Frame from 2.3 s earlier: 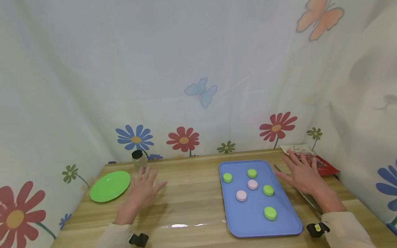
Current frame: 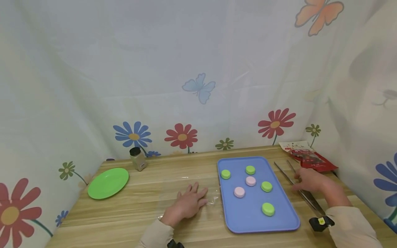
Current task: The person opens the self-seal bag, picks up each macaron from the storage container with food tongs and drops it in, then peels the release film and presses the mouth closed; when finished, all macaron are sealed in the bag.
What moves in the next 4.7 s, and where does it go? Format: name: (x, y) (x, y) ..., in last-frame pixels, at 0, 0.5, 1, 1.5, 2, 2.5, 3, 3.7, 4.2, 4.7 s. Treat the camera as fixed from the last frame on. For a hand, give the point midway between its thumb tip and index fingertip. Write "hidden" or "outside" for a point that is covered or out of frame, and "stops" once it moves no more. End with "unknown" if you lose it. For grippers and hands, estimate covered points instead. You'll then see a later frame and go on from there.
clear self-seal bag: (189, 200) (189, 200) (189, 199) (190, 199) (190, 199) (190, 198) (190, 196) (190, 191) stops
metal food tongs: (301, 189) (301, 189) (301, 189) (301, 189) (301, 189) (301, 189) (301, 189) (301, 189) (302, 188) (295, 183)
left hand: (203, 192) (204, 192) (204, 193) (204, 194) (204, 193) (204, 190) (204, 192) (198, 180) (195, 176) (197, 177)
right hand: (287, 182) (286, 181) (289, 184) (288, 183) (286, 182) (286, 182) (286, 182) (290, 184) (294, 189) unknown

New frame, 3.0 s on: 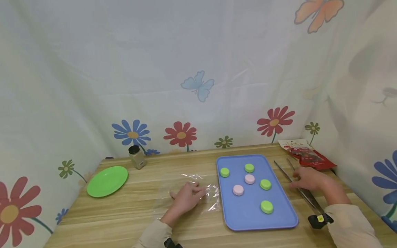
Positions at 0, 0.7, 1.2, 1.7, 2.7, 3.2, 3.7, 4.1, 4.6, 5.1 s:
clear self-seal bag: (189, 194) (189, 189) (189, 188) (189, 187) (192, 186) (192, 186) (192, 187) (193, 187) stops
metal food tongs: (300, 187) (300, 187) (300, 186) (294, 181) (281, 174) (277, 171) (247, 180) (225, 182) (217, 181) (212, 180)
green macaron: (249, 168) (249, 168) (249, 168) (249, 168) (249, 168) (245, 165) (213, 178) (204, 180) (194, 181) (183, 183)
left hand: (202, 190) (197, 178) (194, 175) (195, 175) (196, 176) (195, 175) (197, 176) (201, 178) (204, 179) (206, 181)
right hand: (285, 180) (289, 182) (293, 187) unknown

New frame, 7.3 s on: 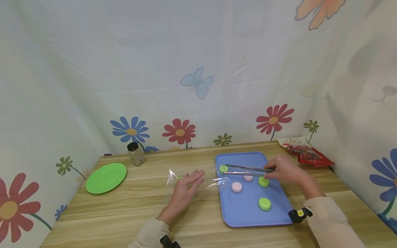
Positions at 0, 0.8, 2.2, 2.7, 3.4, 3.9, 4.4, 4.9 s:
metal food tongs: (251, 171) (262, 163) (218, 174) (215, 174) (212, 174) (212, 174) (230, 172) (273, 169)
green macaron: (223, 169) (231, 159) (191, 172) (188, 173) (184, 172) stops
right hand: (257, 173) (268, 167) (224, 175) (220, 175) (219, 175) (218, 176) (236, 173) (280, 172)

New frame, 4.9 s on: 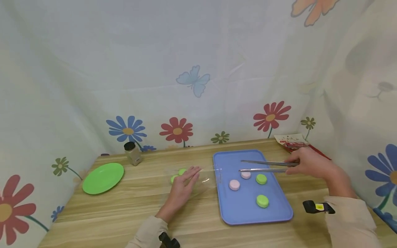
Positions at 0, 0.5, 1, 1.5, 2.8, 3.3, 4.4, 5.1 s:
metal food tongs: (270, 167) (277, 173) (275, 172) (252, 169) (206, 184) (205, 185) (232, 178) (268, 174)
pink macaron: (246, 174) (246, 174) (245, 172) (221, 170) hidden hidden (169, 197) (169, 198)
right hand: (277, 169) (284, 173) (281, 173) (260, 171) (214, 181) (211, 182) (237, 178) (275, 171)

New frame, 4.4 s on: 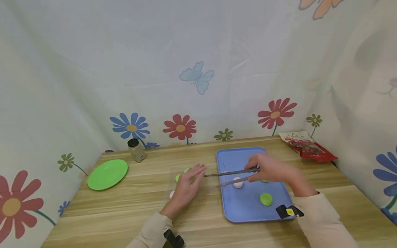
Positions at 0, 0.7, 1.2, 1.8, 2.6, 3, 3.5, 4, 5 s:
metal food tongs: (235, 176) (272, 172) (268, 176) (268, 173) (222, 178) (213, 180) (212, 180) (233, 175) (296, 176)
right hand: (241, 176) (280, 170) (277, 174) (277, 171) (229, 176) (221, 179) (220, 179) (242, 175) (306, 176)

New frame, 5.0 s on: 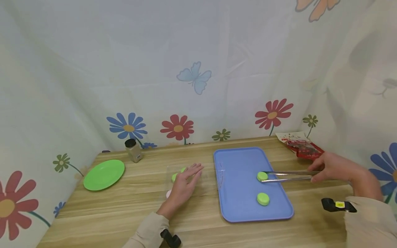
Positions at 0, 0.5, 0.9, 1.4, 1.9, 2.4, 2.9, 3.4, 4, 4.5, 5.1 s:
metal food tongs: (293, 176) (288, 173) (266, 170) (234, 175) (217, 177) (214, 177) (217, 176) (218, 177) (260, 178) (283, 184) (292, 194)
green macaron: (262, 176) (258, 173) (235, 170) (204, 175) (190, 179) stops
right hand: (302, 175) (297, 174) (274, 170) (241, 175) (223, 176) (220, 176) (223, 176) (226, 177) (268, 178) (294, 182) (302, 188)

